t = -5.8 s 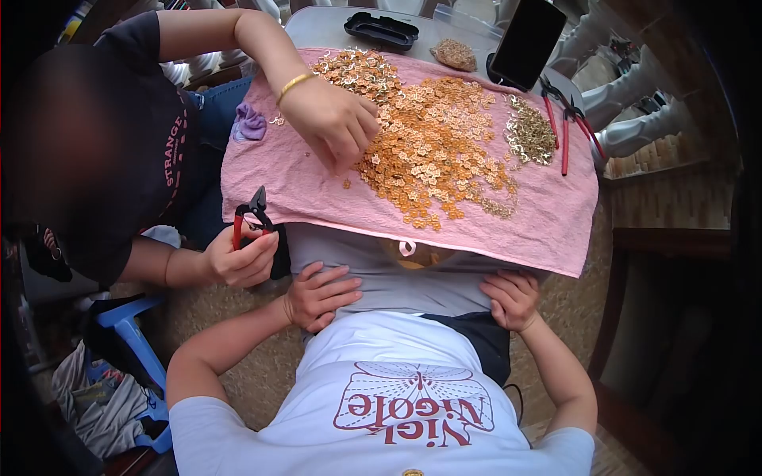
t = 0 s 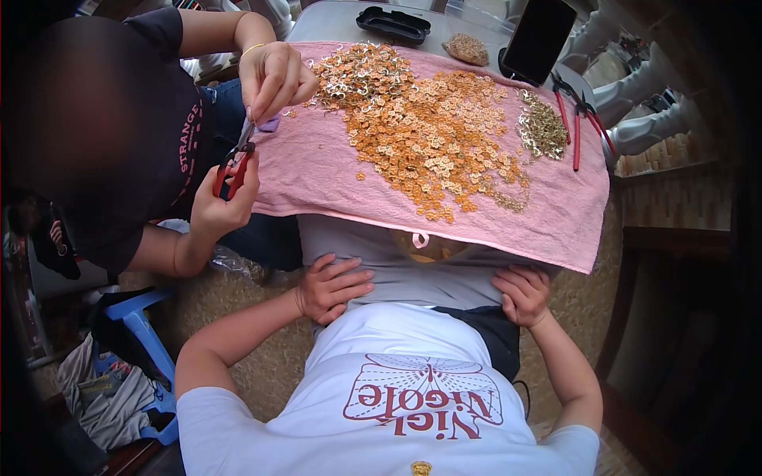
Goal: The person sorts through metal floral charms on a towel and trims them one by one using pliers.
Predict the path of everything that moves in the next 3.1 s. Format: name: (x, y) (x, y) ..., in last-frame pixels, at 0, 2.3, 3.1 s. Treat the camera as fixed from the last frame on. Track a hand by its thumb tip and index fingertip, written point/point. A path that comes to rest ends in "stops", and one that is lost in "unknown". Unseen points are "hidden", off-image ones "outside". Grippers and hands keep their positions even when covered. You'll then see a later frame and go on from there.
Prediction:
right hand: (501, 293)/(494, 279) (560, 143)/(559, 126) (500, 282)/(495, 273)

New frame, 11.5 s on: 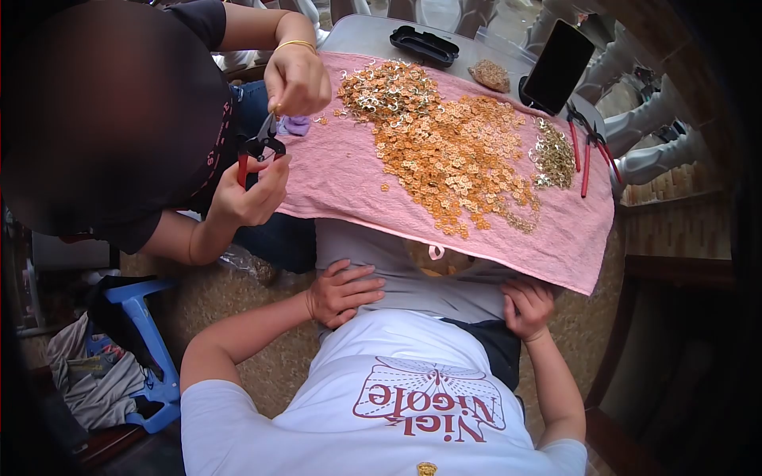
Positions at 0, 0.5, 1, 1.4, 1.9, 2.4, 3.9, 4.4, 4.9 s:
red-handled spring pliers: (262, 145) (262, 145) (262, 145) (262, 145) (262, 145) (262, 145) (616, 234) (614, 231) (613, 258)
right hand: (508, 296)/(504, 288) (508, 296)/(504, 288) (508, 295)/(504, 287) (507, 295)/(505, 287) (509, 295)/(507, 288) (452, 291)/(463, 250) (625, 263)/(595, 231) (623, 267)/(596, 238) (618, 273)/(590, 240)

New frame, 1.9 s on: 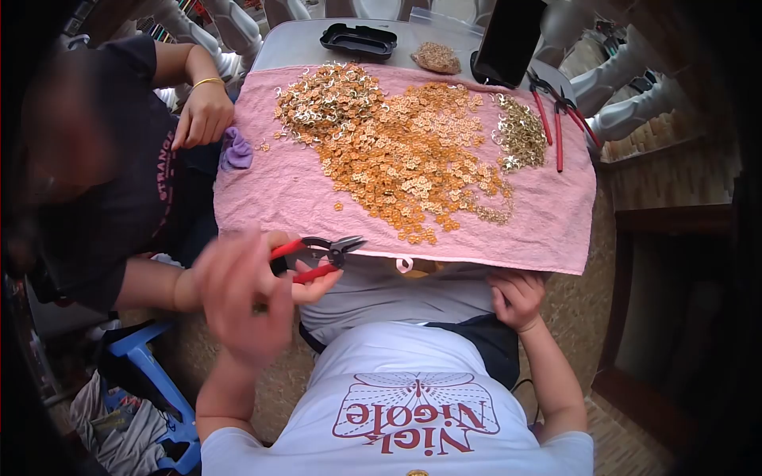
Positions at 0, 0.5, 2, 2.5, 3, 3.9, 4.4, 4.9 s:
red-handled spring pliers: (324, 251) (324, 251) (596, 202) (596, 207) (602, 214) (607, 225) (574, 230) (555, 236)
left hand: (293, 277)/(302, 263) (323, 245)/(328, 235) (299, 201)/(297, 189) (294, 187)/(292, 181) (358, 196)/(362, 183) (317, 215)/(314, 202) (339, 214)/(334, 202) (334, 213)/(331, 201)
right hand: (494, 287)/(491, 281) (424, 306)/(428, 263) (614, 241)/(578, 208) (613, 244)/(579, 215) (608, 251)/(573, 218) (600, 253)/(584, 218) (571, 255)/(569, 230) (549, 263)/(555, 230)

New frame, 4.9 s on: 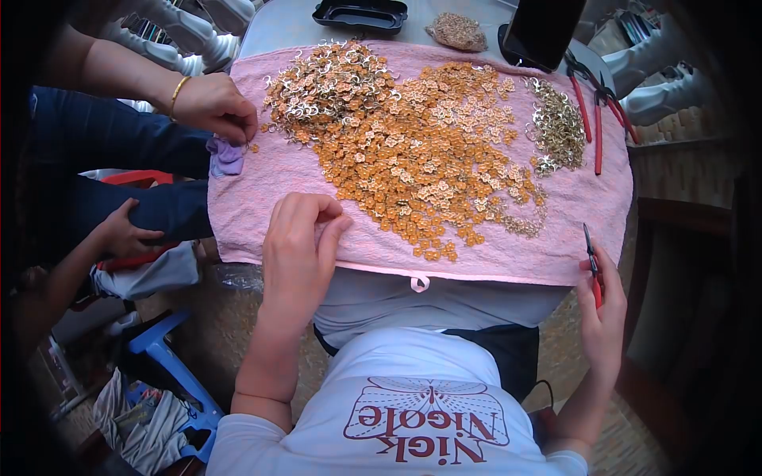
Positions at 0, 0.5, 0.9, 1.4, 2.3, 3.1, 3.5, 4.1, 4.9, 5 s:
red-handled spring pliers: (593, 264) (580, 256) (573, 245) (567, 246) (569, 255) (578, 237) (568, 230) (569, 233) (536, 262) (534, 264)
orange metal flower charm: hidden hidden hidden (510, 215) (526, 235) hidden hidden hidden hidden hidden
left hand: (340, 225)/(335, 213) (399, 246)/(404, 223) (506, 266)/(519, 249) (499, 224)/(512, 205) (525, 243)/(529, 224) (517, 293)/(538, 282) (512, 290)/(536, 283) (519, 282)/(540, 273) (516, 250)/(520, 228) (516, 249)/(519, 227)
right hand: (580, 284)/(589, 245) (579, 283)/(596, 242) (581, 272)/(591, 232) (578, 267)/(587, 231) (576, 284)/(585, 241) (588, 268)/(596, 223) (584, 258)/(589, 214) (583, 259)/(590, 219) (524, 293)/(546, 247) (522, 293)/(545, 247)

